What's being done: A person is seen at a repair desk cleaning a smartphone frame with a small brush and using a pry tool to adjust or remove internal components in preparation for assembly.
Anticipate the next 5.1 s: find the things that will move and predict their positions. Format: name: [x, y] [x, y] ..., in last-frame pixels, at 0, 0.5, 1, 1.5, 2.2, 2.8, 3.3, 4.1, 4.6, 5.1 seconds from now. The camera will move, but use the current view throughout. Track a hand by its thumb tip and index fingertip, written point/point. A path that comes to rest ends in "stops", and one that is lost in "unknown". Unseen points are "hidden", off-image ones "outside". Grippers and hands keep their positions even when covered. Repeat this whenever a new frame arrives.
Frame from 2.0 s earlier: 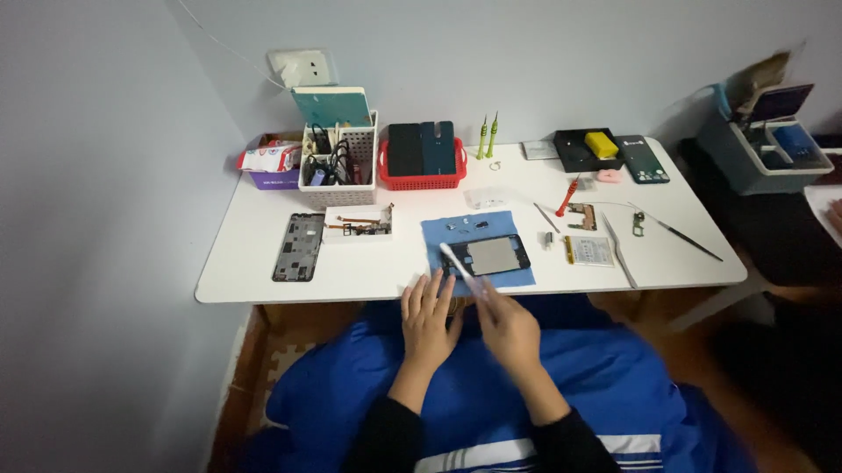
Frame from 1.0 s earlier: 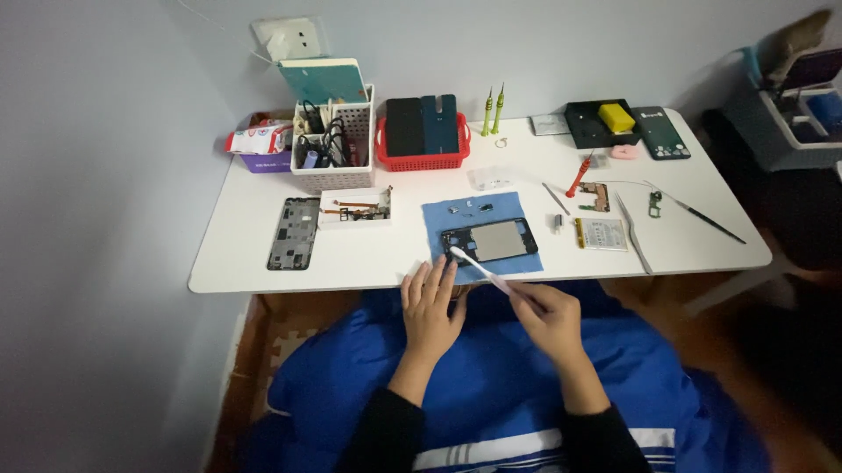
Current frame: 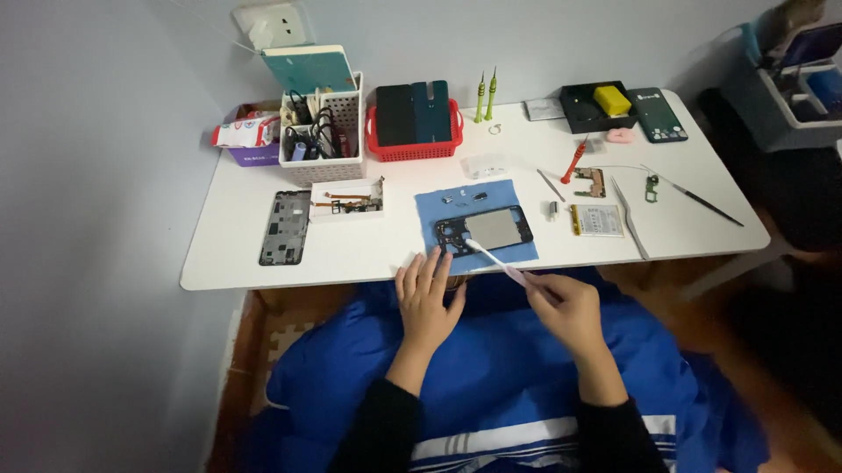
white and pink toothbrush: [509, 271] [516, 261] [492, 256] [509, 253] [498, 265] [497, 273] [515, 267] [477, 272] [475, 259] [467, 256]
right hand: [528, 283]/[528, 280] [529, 276]/[530, 274] [499, 274]/[499, 270] [514, 279]/[514, 267] [502, 289]/[503, 282] [507, 301]/[508, 293] [530, 292]/[530, 289] [497, 306]/[484, 282] [492, 282]/[482, 260] [484, 280]/[474, 259]

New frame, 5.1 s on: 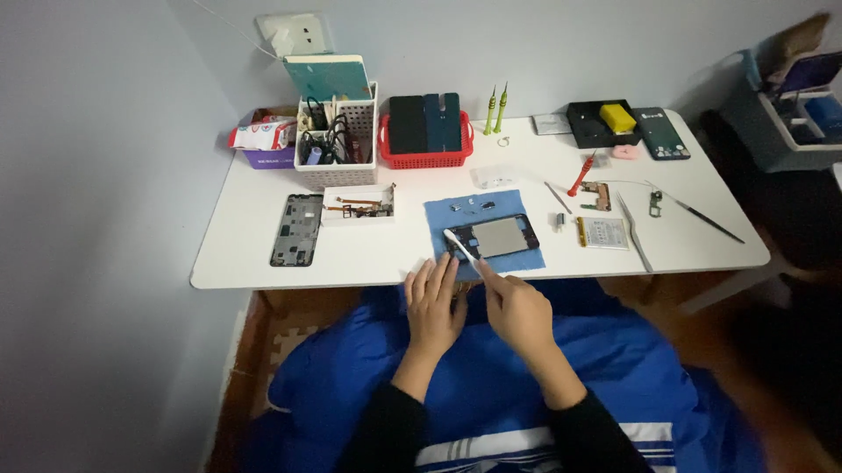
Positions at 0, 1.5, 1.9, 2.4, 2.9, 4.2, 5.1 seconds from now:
white and pink toothbrush: [475, 264] [560, 274] [549, 258] [478, 266] [495, 284] stops
right hand: [491, 288]/[481, 268] [577, 296]/[569, 275] [557, 279]/[554, 256] [492, 290]/[483, 267] [514, 304]/[505, 288] [518, 307]/[507, 290] [512, 304]/[502, 289]

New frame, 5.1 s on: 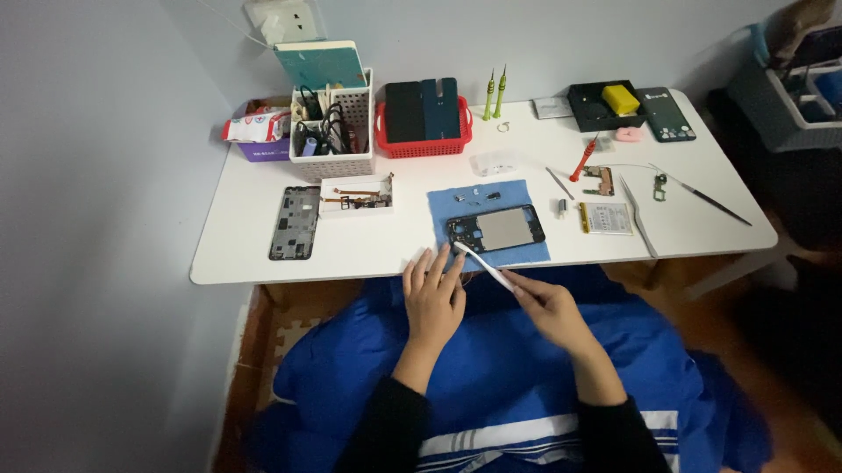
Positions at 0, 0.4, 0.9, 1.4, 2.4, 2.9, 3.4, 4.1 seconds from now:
white and pink toothbrush: [496, 273] [497, 273] [516, 262] [517, 266] [566, 264] [563, 263] [533, 249] [516, 245]
right hand: [513, 292]/[503, 277] [513, 286]/[506, 270] [534, 283]/[525, 266] [536, 287]/[528, 271] [587, 283]/[580, 265] [581, 283]/[573, 264] [545, 282]/[537, 261] [528, 281]/[521, 252]

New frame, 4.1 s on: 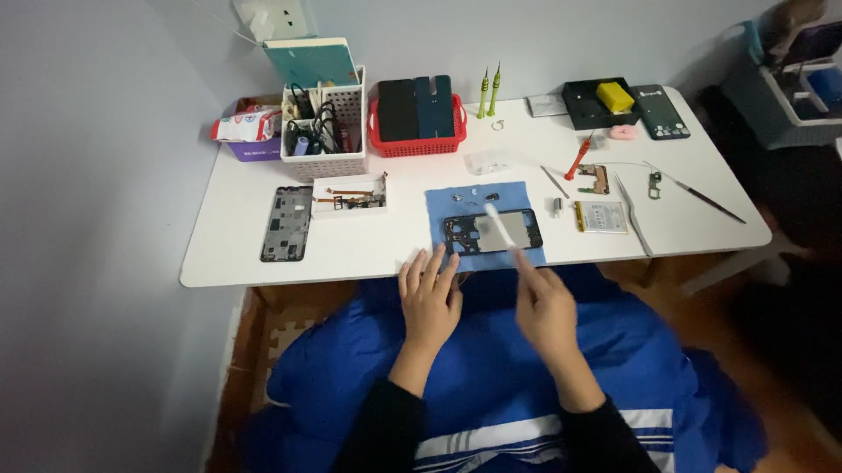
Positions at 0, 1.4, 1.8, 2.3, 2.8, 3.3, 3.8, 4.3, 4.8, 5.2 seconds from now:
white and pink toothbrush: [512, 246] [490, 248] [486, 249] [486, 246] [485, 250] [482, 261] [490, 258] [506, 251] [522, 246] [522, 250]
right hand: [524, 281]/[516, 253] [502, 283]/[498, 251] [498, 285]/[492, 253] [499, 286]/[495, 255] [498, 288]/[494, 256] [503, 295]/[491, 265] [511, 290]/[497, 261] [518, 285]/[512, 254] [531, 283]/[526, 251] [534, 286]/[529, 255]

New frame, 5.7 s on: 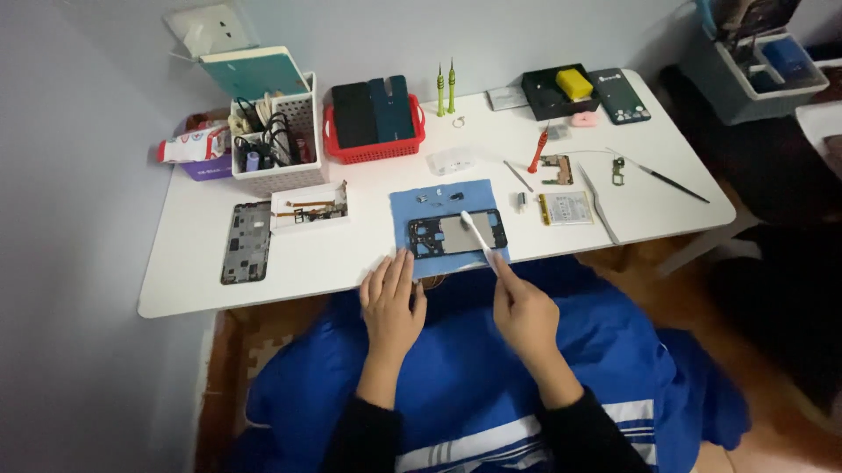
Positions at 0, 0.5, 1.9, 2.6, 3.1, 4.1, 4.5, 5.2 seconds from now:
white and pink toothbrush: [487, 250] [490, 249] [454, 266] [454, 261] [467, 267] [552, 245] [541, 251] [539, 253]
black phone frame with grey panel: [457, 234] [457, 234] [457, 234] [457, 234] [457, 234] [457, 234] [457, 234] [449, 213]
left hand: [418, 285]/[412, 254] [422, 287]/[417, 256] [424, 288]/[419, 257] [423, 288]/[418, 258] [423, 288]/[419, 258] [423, 284]/[418, 260] [417, 258]/[415, 256] [402, 219]/[402, 220]
right hand: [503, 281]/[494, 254] [507, 281]/[499, 252] [475, 303]/[461, 273] [473, 298]/[460, 266] [490, 302]/[477, 274] [556, 280]/[556, 251] [540, 284]/[549, 263] [541, 280]/[543, 267]

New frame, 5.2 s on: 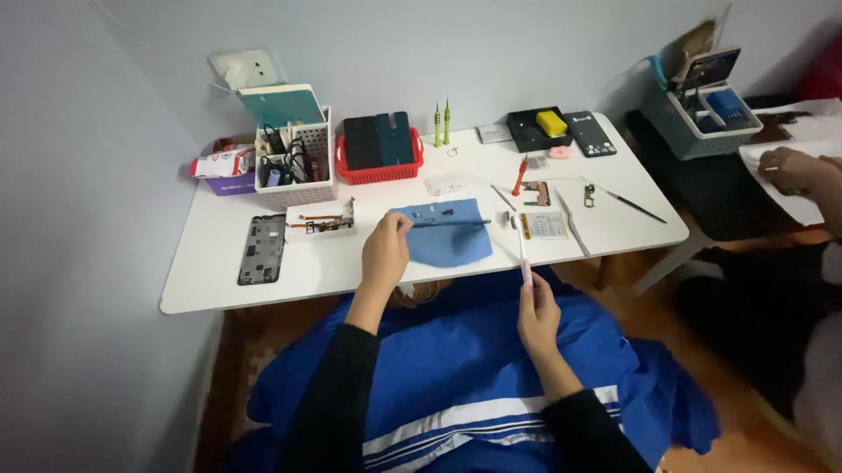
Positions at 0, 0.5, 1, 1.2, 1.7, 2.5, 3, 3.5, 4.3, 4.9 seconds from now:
white and pink toothbrush: [524, 261] [526, 261] [525, 261] [524, 260] [520, 263] [511, 273] [514, 274] [504, 249] [497, 245] [509, 241]
left hand: [404, 226]/[404, 226] [396, 204]/[399, 209] [399, 219]/[395, 215] [412, 258]/[393, 244] [408, 255]/[404, 241] [410, 262]/[407, 249] [406, 265]/[402, 258] [444, 266]/[434, 250] [447, 276]/[444, 251] [438, 273]/[443, 254]
right hand: [526, 285]/[528, 275] [526, 284]/[529, 274] [527, 284]/[528, 272] [527, 283]/[527, 271] [524, 287]/[524, 273] [522, 300]/[517, 287] [523, 301]/[517, 292] [519, 277]/[510, 250] [516, 267]/[505, 252] [529, 267]/[518, 244]

